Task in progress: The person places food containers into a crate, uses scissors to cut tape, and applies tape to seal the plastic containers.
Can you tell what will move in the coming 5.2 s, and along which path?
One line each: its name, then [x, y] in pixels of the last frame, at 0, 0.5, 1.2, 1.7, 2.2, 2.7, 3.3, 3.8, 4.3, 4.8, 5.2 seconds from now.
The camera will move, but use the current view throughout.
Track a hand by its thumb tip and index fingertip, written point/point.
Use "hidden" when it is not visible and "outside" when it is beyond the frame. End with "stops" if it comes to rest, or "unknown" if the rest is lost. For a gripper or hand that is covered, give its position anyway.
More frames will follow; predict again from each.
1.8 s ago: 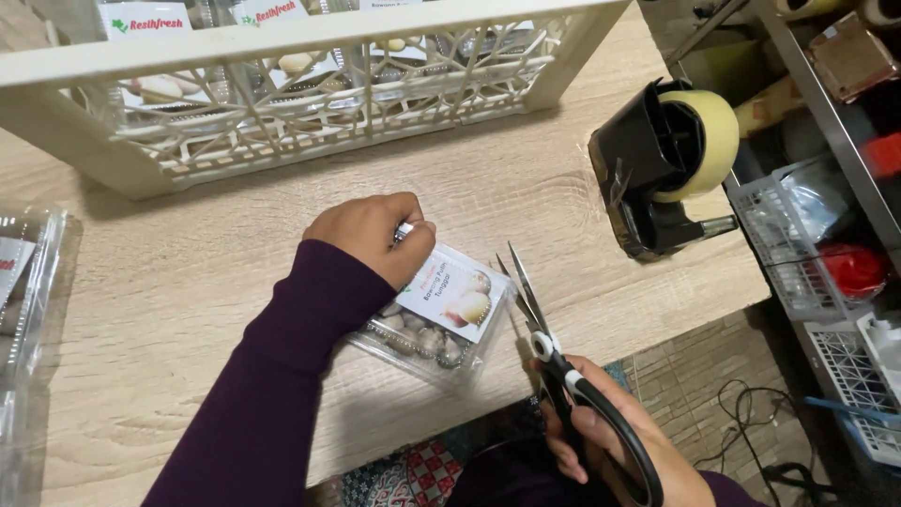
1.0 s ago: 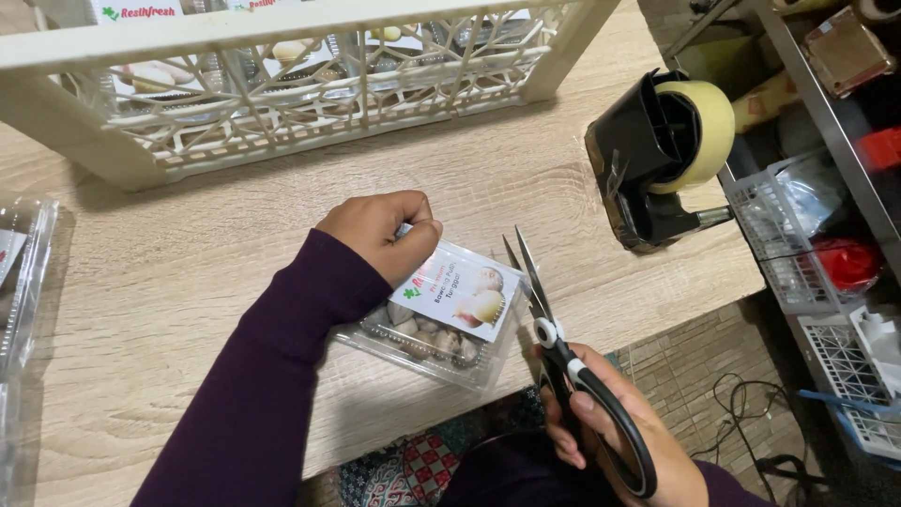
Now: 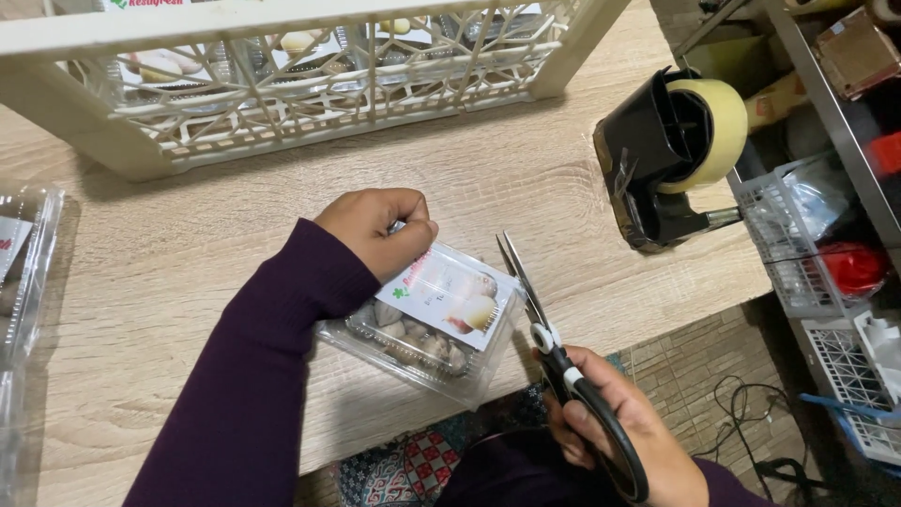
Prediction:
clear plastic garlic container with label: [427, 318] [417, 330] [406, 341] [424, 273] [438, 258] [455, 266] [479, 276] [481, 271] [478, 267] [481, 269] [484, 276]
black and white scissors: [553, 355] [551, 363] [543, 372] [575, 327] [585, 319] [594, 321] [601, 311] [600, 303] [591, 299] [591, 295] [601, 293]
left hand: [429, 227]/[406, 252] [430, 237]/[400, 260] [426, 249]/[399, 267] [405, 191]/[386, 217] [420, 188]/[392, 182] [452, 200]/[438, 204] [467, 206]/[462, 206] [465, 205]/[455, 208] [469, 211]/[456, 210] stops
right hand: [566, 404]/[539, 358] [569, 411]/[537, 365] [574, 426]/[537, 375] [604, 375]/[550, 327] [613, 357]/[579, 353] [619, 369]/[575, 325] [623, 362]/[574, 311] [624, 357]/[574, 300] [609, 352]/[575, 307] [593, 350]/[572, 300] [629, 345]/[568, 290]

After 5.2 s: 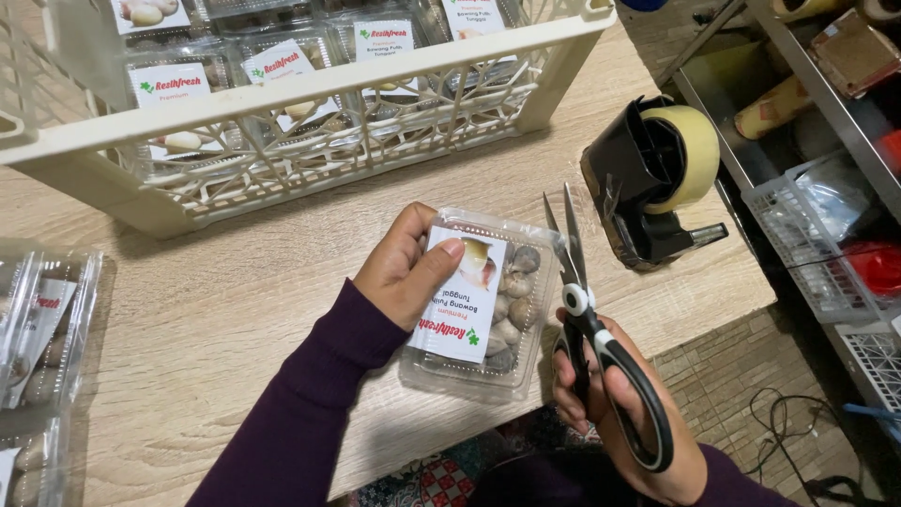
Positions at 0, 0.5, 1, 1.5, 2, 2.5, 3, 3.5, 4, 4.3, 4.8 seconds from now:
clear plastic garlic container with label: [477, 304] [448, 285] [443, 292] [443, 292] [460, 277] [470, 283] [481, 290] [483, 293] [469, 299] [454, 301] [436, 292]
black and white scissors: [583, 315] [616, 307] [550, 369] [603, 286] [599, 308] [580, 306] [580, 291] [579, 290] [578, 295] [569, 303] [584, 282]
left hand: [458, 248]/[448, 250] [425, 229]/[397, 214] [486, 309]/[503, 300] [439, 233]/[379, 194] [456, 241]/[426, 231] [461, 250]/[442, 229] [473, 260]/[457, 238] [474, 264]/[460, 241] [459, 262]/[456, 229] [444, 265]/[444, 229] [439, 266]/[425, 232]
right hand: [609, 366]/[555, 314] [677, 348]/[581, 322] [619, 393]/[521, 396] [633, 318]/[579, 301] [622, 368]/[588, 314] [605, 373]/[572, 303] [594, 351]/[576, 294] [588, 345]/[576, 291] [591, 353]/[573, 301] [584, 361]/[565, 308] [593, 342]/[586, 291]

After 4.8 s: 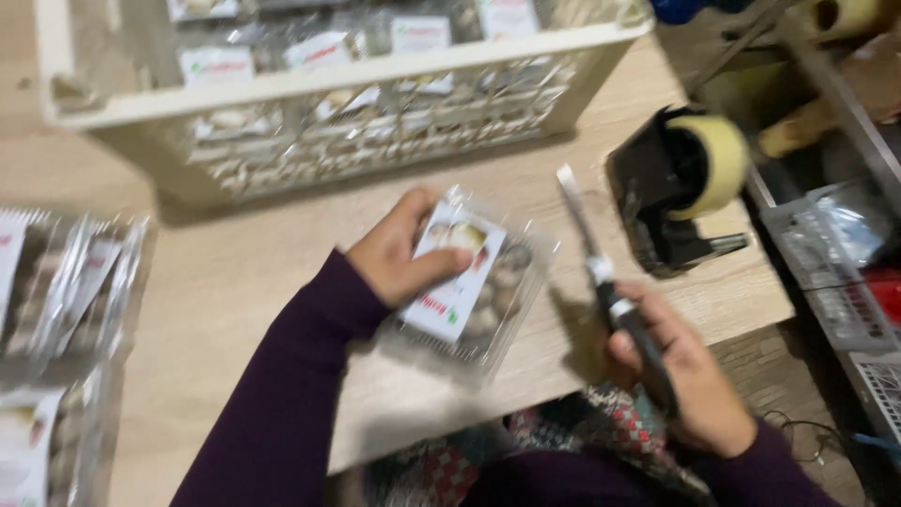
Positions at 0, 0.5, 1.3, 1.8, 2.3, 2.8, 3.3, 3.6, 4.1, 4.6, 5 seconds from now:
clear plastic garlic container with label: [462, 282] [458, 235] [452, 268] [496, 272] stops
black and white scissors: [605, 286] [552, 257] [531, 199] stops
strip of clear tape: hidden hidden hidden hidden hidden [752, 242] [795, 327] [776, 321] [730, 315] [718, 306] [728, 386]
left hand: [468, 256]/[456, 223] [439, 207]/[436, 170] [458, 257]/[405, 183] [488, 265]/[410, 199] [721, 289]/[691, 235] [725, 269]/[697, 236] [729, 268]/[690, 239] [727, 268]/[689, 237] [755, 289]/[726, 288] [718, 275]/[705, 277] [744, 353]/[735, 334]
right hand: [611, 344]/[607, 294] [574, 300]/[563, 244] [675, 287]/[669, 278] [717, 283]/[744, 267] [733, 220]/[708, 221] [759, 224]/[757, 234] [844, 367]/[839, 385] [805, 366]/[806, 376] [730, 347]/[722, 351] [730, 341]/[724, 338] [744, 390]/[744, 387]

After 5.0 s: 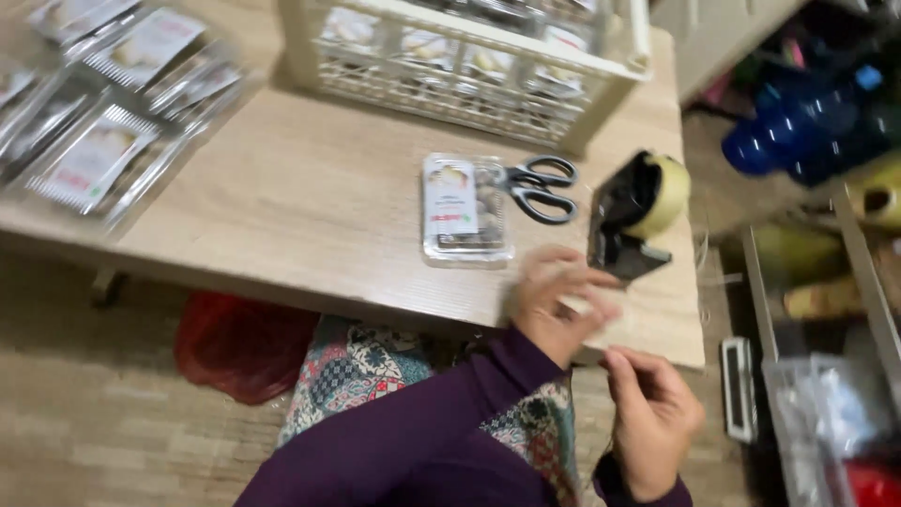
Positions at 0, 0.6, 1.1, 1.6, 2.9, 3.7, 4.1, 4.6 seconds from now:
strip of clear tape: [598, 338] [579, 343] [524, 326] [525, 317] [478, 269] stops
left hand: [617, 311]/[610, 283] [569, 329]/[550, 279] [498, 302]/[501, 304] [489, 299]/[479, 303] [433, 265]/[425, 243] [429, 267]/[426, 265] stops
right hand: [612, 354]/[614, 353] [591, 357]/[599, 344] [550, 346]/[544, 355] [556, 334]/[560, 327] [520, 270]/[543, 246] [523, 266]/[542, 261] [518, 262]/[535, 258] [516, 260]/[534, 255]

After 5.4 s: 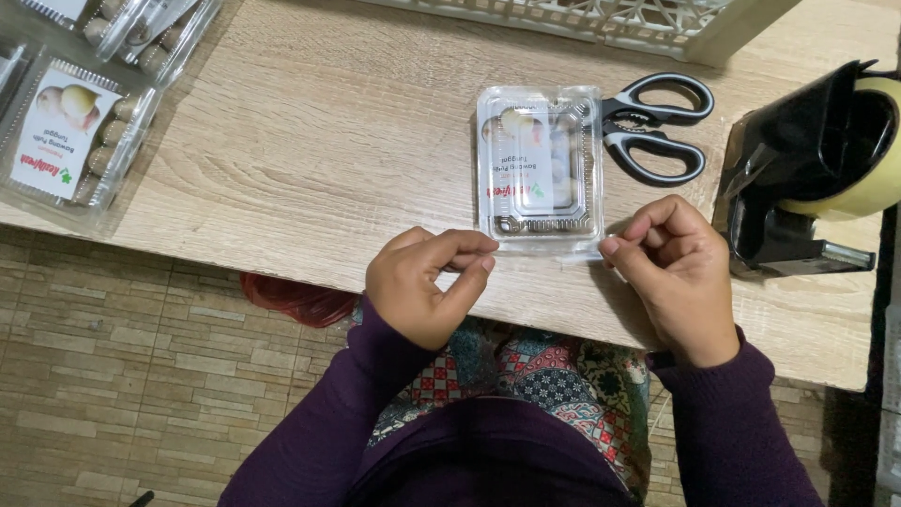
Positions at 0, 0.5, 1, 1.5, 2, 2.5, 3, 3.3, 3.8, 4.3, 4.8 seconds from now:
clear plastic garlic container with label: [539, 168] [539, 168] [535, 174] [536, 174] [541, 173] [541, 180] [537, 180] [537, 181] [535, 179] [527, 201] [506, 206]
strip of clear tape: [549, 252] [548, 253] [552, 252] [568, 247] [566, 250] [560, 249] [554, 255] [543, 255] [553, 255] [547, 270] [528, 275]
left hand: [485, 258]/[490, 257] [486, 257]/[490, 251] [485, 263]/[464, 219] [565, 246]/[564, 168] [566, 264]/[564, 171] [561, 276]/[562, 173] [534, 256]/[557, 175] [531, 254]/[557, 175] [549, 281]/[553, 232] [547, 263]/[525, 273] [514, 274]/[495, 283]
right hand: [606, 240]/[632, 234] [603, 240]/[623, 235] [608, 240]/[624, 230] [583, 246]/[626, 202] [593, 258]/[590, 258] [593, 256]/[598, 262] [593, 266]/[605, 261] [569, 260]/[583, 259] [563, 256]/[572, 256] [553, 272]/[565, 271] [558, 275]/[564, 266]

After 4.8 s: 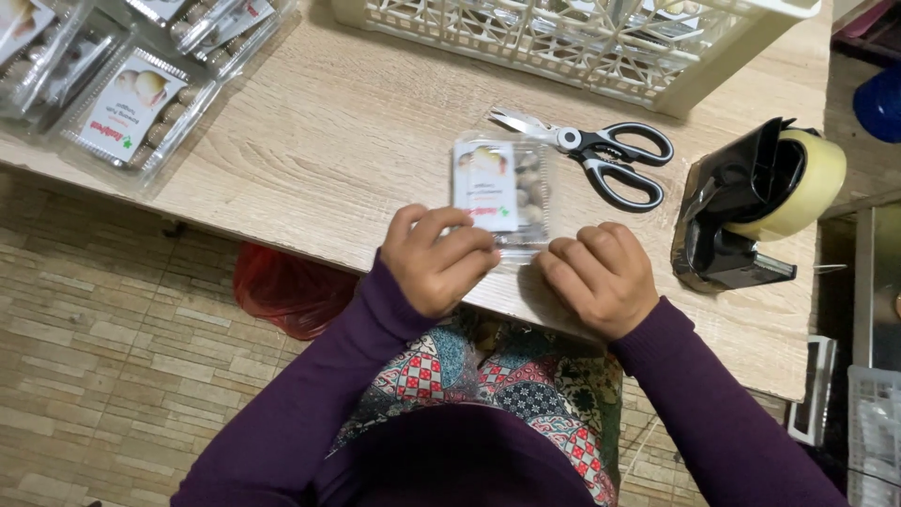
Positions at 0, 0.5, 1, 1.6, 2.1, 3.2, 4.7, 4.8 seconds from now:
clear plastic garlic container with label: [501, 197] [496, 209] [491, 214] [482, 225] [482, 218] [482, 213] [496, 275] [494, 275]
black and white scissors: [590, 148] [590, 148] [590, 148] [590, 148] [590, 148] [604, 186] [567, 366] [568, 366]
left hand: [503, 251]/[487, 262] [480, 149]/[462, 109] [521, 149]/[519, 168] [519, 157]/[521, 169] [515, 143]/[514, 149] [539, 306]/[562, 305] [527, 321]/[551, 387] [529, 324]/[555, 367]
right hand: [540, 260]/[546, 257] [558, 237]/[560, 230] [559, 170]/[554, 141] [545, 164]/[540, 167] [557, 164]/[572, 176] [613, 233]/[630, 172] [562, 409]/[552, 371] [560, 405]/[553, 371]

